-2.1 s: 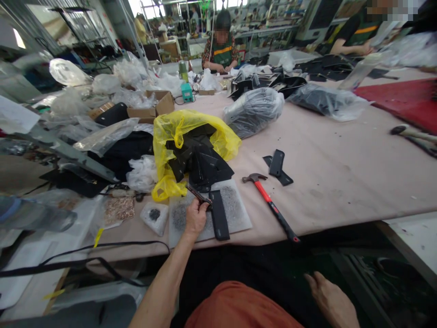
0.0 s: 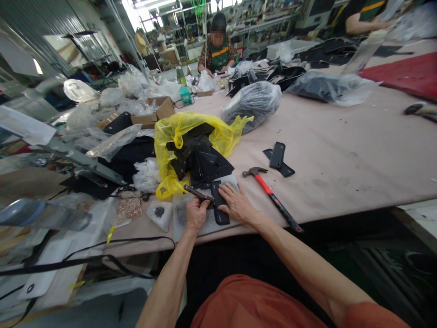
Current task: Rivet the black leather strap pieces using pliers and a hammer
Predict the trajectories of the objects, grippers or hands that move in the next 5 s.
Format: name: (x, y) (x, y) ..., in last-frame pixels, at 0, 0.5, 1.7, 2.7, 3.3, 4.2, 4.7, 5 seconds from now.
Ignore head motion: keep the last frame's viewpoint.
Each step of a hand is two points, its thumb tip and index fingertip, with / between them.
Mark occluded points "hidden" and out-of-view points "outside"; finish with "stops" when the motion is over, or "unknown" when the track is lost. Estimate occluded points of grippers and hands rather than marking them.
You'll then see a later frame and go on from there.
red and black claw hammer: (272, 197) (272, 197) (272, 197) (272, 197) (272, 197) (284, 182) (344, 171) (308, 185)
metal punch tool: (199, 194) (200, 192) (204, 207) (206, 211) (216, 211) (220, 210) stops
left hand: (208, 200)/(210, 198) (210, 198)/(211, 196) (213, 212)/(216, 210) (216, 215)/(218, 212) (219, 216)/(223, 212) (219, 218)/(222, 215) stops
right hand: (219, 206)/(218, 190) (220, 213)/(218, 195) (229, 223)/(224, 203) (229, 223)/(224, 202) (240, 210)/(235, 196) (277, 182)/(278, 194) (293, 199)/(293, 210) unknown

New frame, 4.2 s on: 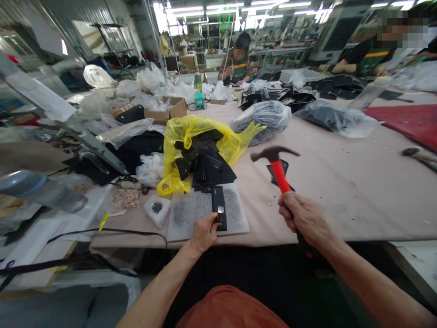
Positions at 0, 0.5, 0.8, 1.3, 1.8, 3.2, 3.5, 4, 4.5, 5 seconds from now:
red and black claw hammer: (288, 198) (353, 195) (314, 203) (281, 210) (270, 210) stops
metal punch tool: (220, 215) (220, 214) (220, 214) (218, 214) (213, 212) (205, 201) (205, 200) (205, 201) (203, 201) (199, 201)
left hand: (217, 223)/(221, 220) (217, 223)/(220, 221) (217, 222)/(220, 221) (217, 222)/(221, 219) (216, 220)/(220, 217) (209, 209)/(213, 207) stops
right hand: (283, 197)/(282, 208) (302, 213)/(300, 224) unknown

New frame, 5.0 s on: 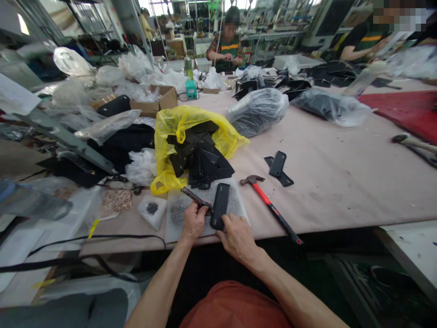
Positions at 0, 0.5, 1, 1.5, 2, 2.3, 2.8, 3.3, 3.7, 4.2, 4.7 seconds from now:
metal punch tool: (197, 200) (196, 199) (194, 197) (194, 198) (196, 199) (196, 198) (197, 199) (197, 199) (193, 199) (191, 199) (195, 189)
black leather strap piece: (220, 206) (219, 207) (222, 198) (239, 206) (287, 158) stops
black leather strap piece: hidden hidden hidden hidden hidden hidden (186, 146) (209, 160) (219, 195) (213, 215) (212, 215)
black leather strap piece: hidden hidden hidden hidden hidden hidden hidden (214, 187) (214, 187) (220, 181) (221, 182)
left hand: (206, 206)/(209, 204) (205, 205)/(207, 202) (204, 202)/(204, 201) (205, 202)/(205, 201) (203, 203)/(206, 202) (202, 204)/(205, 202) (202, 205)/(205, 203) (203, 204)/(206, 202) (199, 203)/(201, 202) (199, 203)/(200, 201) (201, 195)/(204, 193)
right hand: (219, 232)/(223, 226) (219, 235)/(218, 227) (215, 237)/(216, 219) (270, 208)/(258, 208) (255, 174)/(250, 172) (205, 169)/(207, 172) (195, 141)/(196, 143) (223, 140)/(222, 142) (211, 168)/(207, 171) (212, 200)/(211, 194) (206, 236)/(212, 209)

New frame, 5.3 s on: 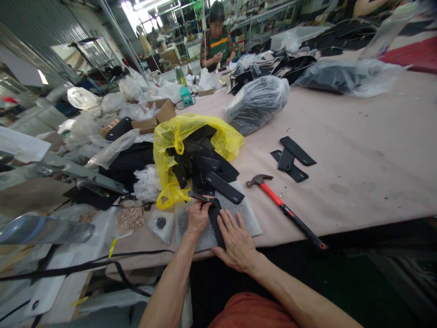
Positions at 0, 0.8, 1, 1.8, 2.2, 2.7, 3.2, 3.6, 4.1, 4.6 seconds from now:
red and black claw hammer: (283, 206) (283, 206) (283, 206) (276, 196) (270, 186) (267, 170) (307, 140) (283, 193) (285, 205) (285, 205)
metal punch tool: (202, 198) (209, 196) (208, 195) (210, 194) (210, 193) (210, 194) (211, 191) (212, 193) (207, 193) (195, 196)

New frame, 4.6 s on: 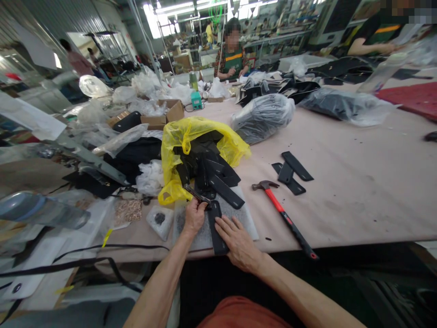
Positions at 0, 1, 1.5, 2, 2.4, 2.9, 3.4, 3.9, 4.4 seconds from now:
metal punch tool: (197, 195) (200, 194) (201, 195) (198, 195) (198, 194) (199, 197) (205, 205) (204, 213) (207, 215)
black leather strap piece: (217, 228) (218, 228) (218, 228) (218, 228) (218, 228) (221, 220) (219, 218) (218, 210) (219, 209)
left hand: (205, 201)/(206, 200) (204, 202)/(206, 199) (205, 203)/(207, 200) (205, 202)/(207, 200) (205, 202)/(207, 200) (206, 203)/(209, 202) (212, 213)/(216, 211) (213, 220)/(217, 217) (216, 221)/(219, 218)
right hand: (227, 252)/(214, 227) (218, 207)/(217, 209) (273, 226)/(275, 225) unknown

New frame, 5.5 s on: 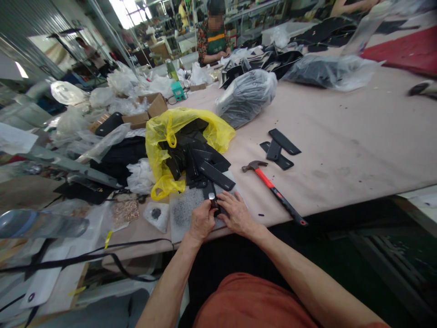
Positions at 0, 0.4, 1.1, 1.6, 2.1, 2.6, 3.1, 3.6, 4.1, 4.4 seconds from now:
red and black claw hammer: (274, 190) (272, 188) (272, 192) (283, 177) (326, 162) (278, 197) stops
metal punch tool: (213, 201) (218, 201) (214, 203) (214, 203) (214, 203) (213, 203) (213, 204) (196, 197) (188, 197) (186, 199)
black leather strap piece: (210, 196) (210, 196) (210, 196) (210, 196) (210, 196) (210, 196) (210, 196) (210, 196) (209, 198) (213, 209)
left hand: (212, 209)/(215, 205) (215, 210)/(218, 206) (213, 210)/(215, 209) (213, 210)/(215, 208) (213, 210)/(215, 208) (212, 210)/(214, 208) (211, 207)/(214, 204) (204, 203)/(208, 201) (198, 201)/(201, 199) (196, 201)/(198, 199)
right hand: (221, 215)/(215, 204) (258, 190)/(261, 181) (263, 184)/(264, 192) (265, 193)/(271, 200) (282, 184)/(277, 189) (273, 195)/(276, 201) (217, 211)/(213, 204) (218, 212)/(215, 207) (207, 222)/(212, 209) (215, 234)/(217, 226)

